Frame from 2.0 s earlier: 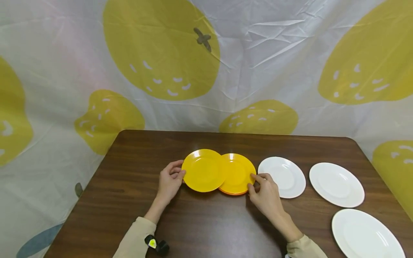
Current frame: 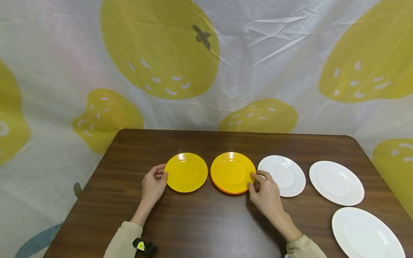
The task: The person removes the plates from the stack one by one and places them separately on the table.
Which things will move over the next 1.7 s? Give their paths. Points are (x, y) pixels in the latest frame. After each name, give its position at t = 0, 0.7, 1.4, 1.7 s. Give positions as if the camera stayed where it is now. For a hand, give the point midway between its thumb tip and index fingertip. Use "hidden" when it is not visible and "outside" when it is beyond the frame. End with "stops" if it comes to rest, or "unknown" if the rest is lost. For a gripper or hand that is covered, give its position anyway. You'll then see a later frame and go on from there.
left hand: (172, 167) (176, 165) (209, 165) unknown

